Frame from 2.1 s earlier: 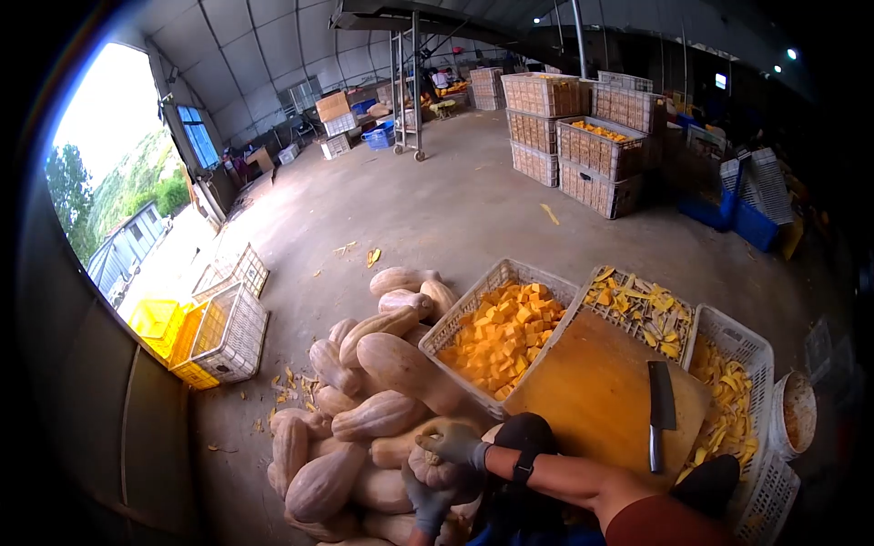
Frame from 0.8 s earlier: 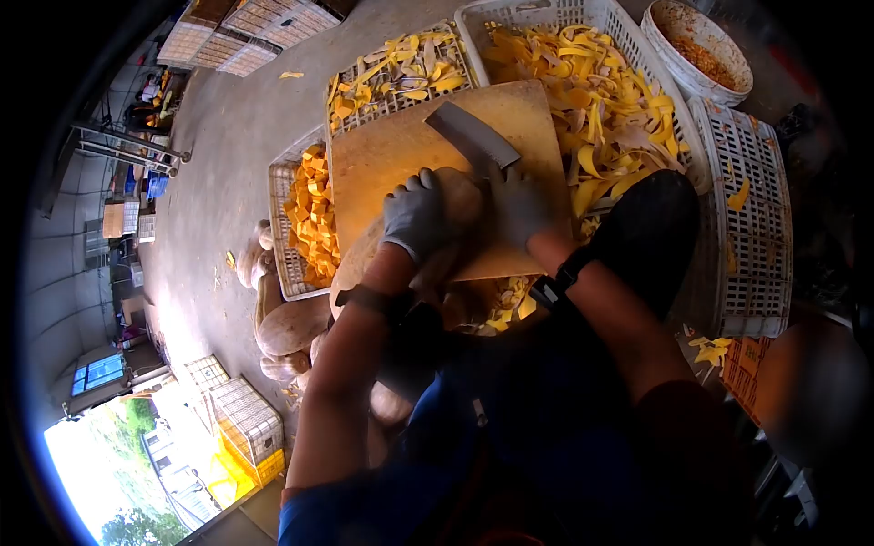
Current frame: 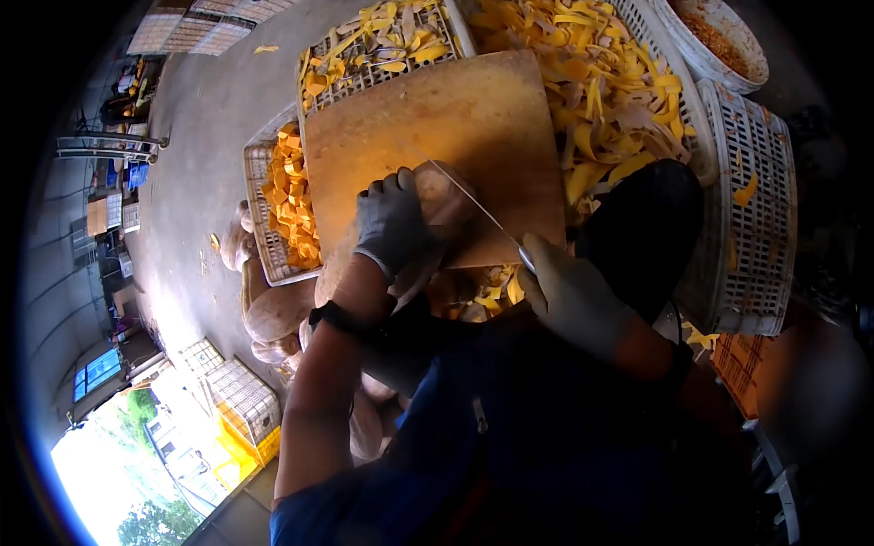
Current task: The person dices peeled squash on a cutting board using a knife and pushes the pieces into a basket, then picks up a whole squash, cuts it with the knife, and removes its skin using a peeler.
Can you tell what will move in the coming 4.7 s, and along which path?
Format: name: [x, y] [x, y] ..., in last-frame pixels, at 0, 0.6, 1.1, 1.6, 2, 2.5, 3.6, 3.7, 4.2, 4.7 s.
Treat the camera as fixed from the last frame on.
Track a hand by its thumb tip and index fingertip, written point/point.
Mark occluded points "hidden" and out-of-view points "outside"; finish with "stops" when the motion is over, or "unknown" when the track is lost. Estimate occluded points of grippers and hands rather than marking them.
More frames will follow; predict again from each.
large tan squash: [399, 235] [396, 233] [410, 217] [402, 187] [428, 184] [424, 180] [388, 204] [385, 200] [367, 192] [398, 207]
steel cleaver knife: [481, 212] [465, 187] [550, 122] [510, 134] [475, 149] [470, 161] [486, 54] [485, 55] [489, 61] [489, 61]
metal peeler: hidden hidden hidden hidden hidden hidden hidden hidden [374, 53] [386, 133]
left hand: [445, 220]/[407, 179] [442, 223]/[413, 177] [475, 236]/[471, 166] [402, 159]/[340, 137] [429, 194]/[406, 126] [432, 188]/[402, 123] [366, 161]/[361, 143] [365, 163]/[361, 145] [363, 160]/[358, 141] [345, 149]/[327, 128]
right hand: [521, 272]/[527, 252] [483, 226]/[487, 214] [552, 151]/[560, 138] [540, 194]/[547, 173] [535, 214]/[543, 196] [526, 234]/[534, 221] [494, 96]/[485, 73] [485, 92]/[480, 75] [374, 68]/[370, 53] [405, 135]/[404, 129]

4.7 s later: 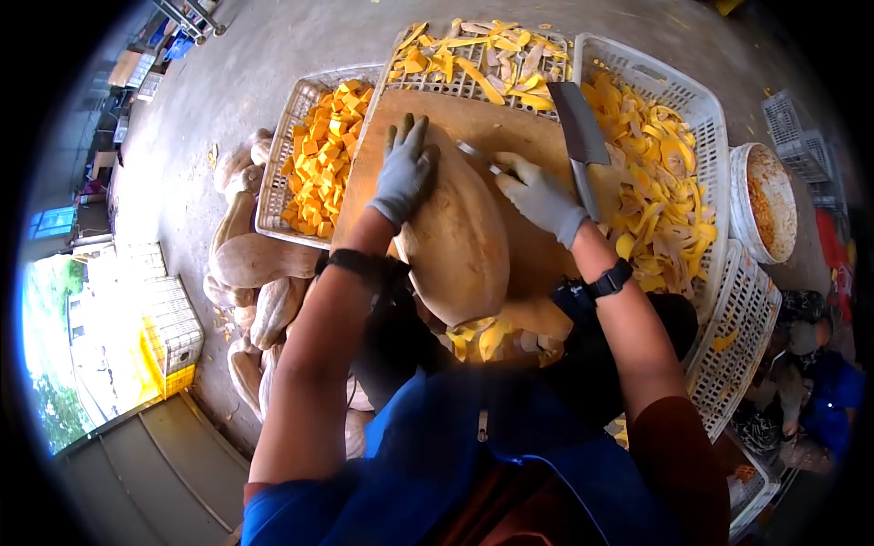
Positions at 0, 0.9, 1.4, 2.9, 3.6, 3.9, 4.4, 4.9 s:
large tan squash: [451, 232] [444, 233] [442, 240] [430, 206] [431, 206] [432, 207] stops
metal peeler: [481, 160] [526, 310] [474, 185] [512, 268] [484, 180] [491, 286] [395, 134] [513, 268]
left hand: [432, 151]/[424, 118] [430, 126]/[420, 121] [444, 134]/[435, 128] [395, 109]/[392, 111] stops
right hand: [500, 174]/[496, 165] [540, 327]/[540, 294] [488, 215]/[489, 193] [520, 296]/[520, 269] [505, 212]/[500, 182] [507, 305]/[506, 275] [410, 146]/[410, 130] [521, 307]/[520, 273]

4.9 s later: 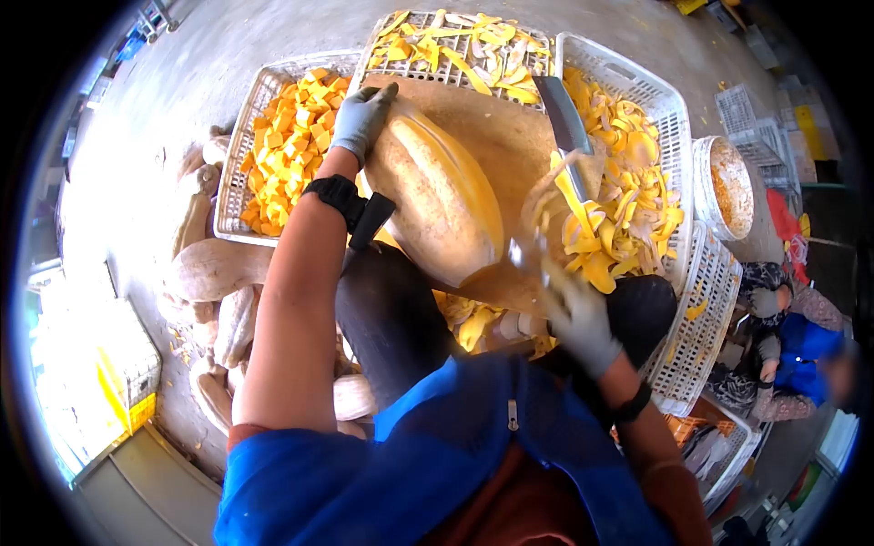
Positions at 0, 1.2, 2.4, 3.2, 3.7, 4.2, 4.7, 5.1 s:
metal peeler: [530, 255] [440, 149] [519, 315] [496, 273] [387, 137] [480, 258] [552, 187] [401, 155]
left hand: [392, 89]/[390, 95] [395, 90]/[392, 95] [394, 84]/[391, 89] [394, 91]/[391, 98] [396, 97]/[399, 90] [395, 94]/[390, 97] [487, 273]/[508, 241] [391, 102]/[384, 95]
right hand: [540, 293]/[538, 259] [454, 179]/[453, 154] [530, 352]/[526, 325] [517, 317]/[512, 286] [413, 161]/[409, 143] [507, 296]/[499, 265] [563, 228]/[568, 195] [424, 181]/[415, 161]

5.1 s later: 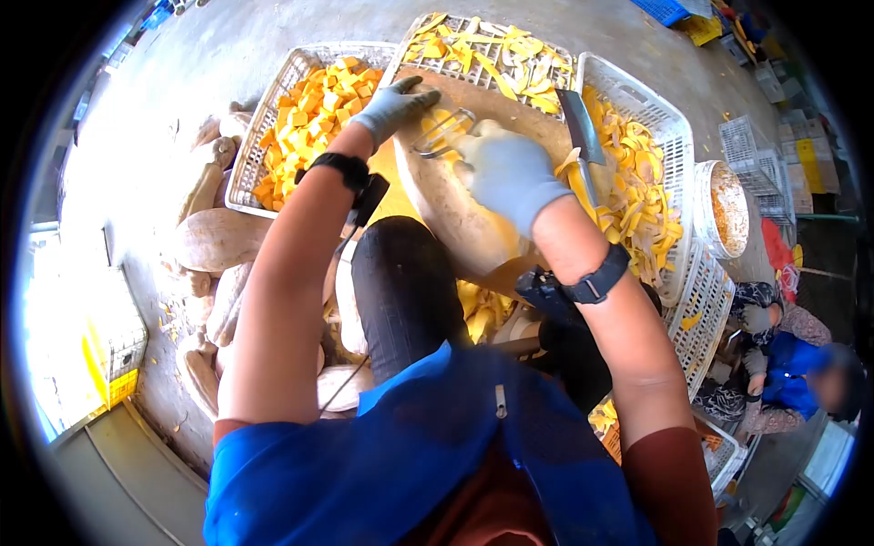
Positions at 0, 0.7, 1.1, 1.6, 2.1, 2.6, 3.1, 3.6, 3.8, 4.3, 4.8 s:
large tan squash: [457, 194] [453, 187] [447, 187] [439, 188] [462, 177] [431, 196] [444, 189] [447, 194] stops
metal peeler: [445, 134] [572, 253] [548, 297] [535, 256] [538, 187] [453, 116] [519, 290] [429, 109] [451, 130] [545, 251] [462, 145]
left hand: [431, 91]/[422, 85] [447, 102]/[417, 74] [454, 98]/[434, 80] [452, 105]/[421, 82] [429, 86]/[425, 84] [438, 83]/[432, 86] [424, 85]/[414, 90] [427, 85]/[416, 89] [428, 88]/[414, 92] [424, 87]/[410, 93] [418, 88]/[410, 94]
right hand: [465, 160]/[456, 142] [576, 295]/[585, 266] [548, 320]/[553, 295] [528, 290]/[529, 269] [537, 222]/[530, 202] [476, 137]/[472, 125] [537, 311]/[534, 280] [449, 124]/[445, 111] [466, 159]/[459, 138] [554, 289]/[555, 256] [485, 178]/[480, 157]

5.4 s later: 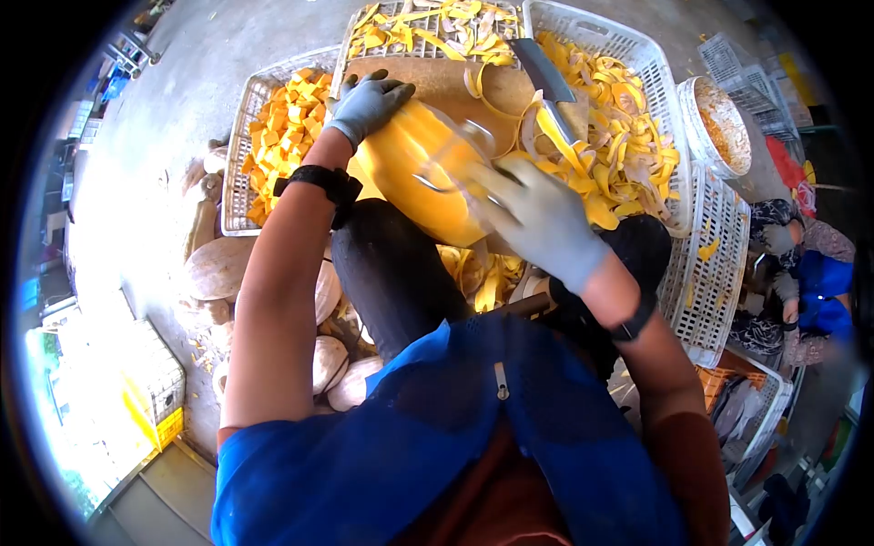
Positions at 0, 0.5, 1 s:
metal peeler: [455, 161] [542, 249] [539, 246]
left hand: [398, 94]/[406, 87] [375, 99]/[396, 89] [382, 95]/[403, 87]
right hand: [490, 201]/[479, 171] [553, 278]/[550, 253] [552, 266]/[548, 241]

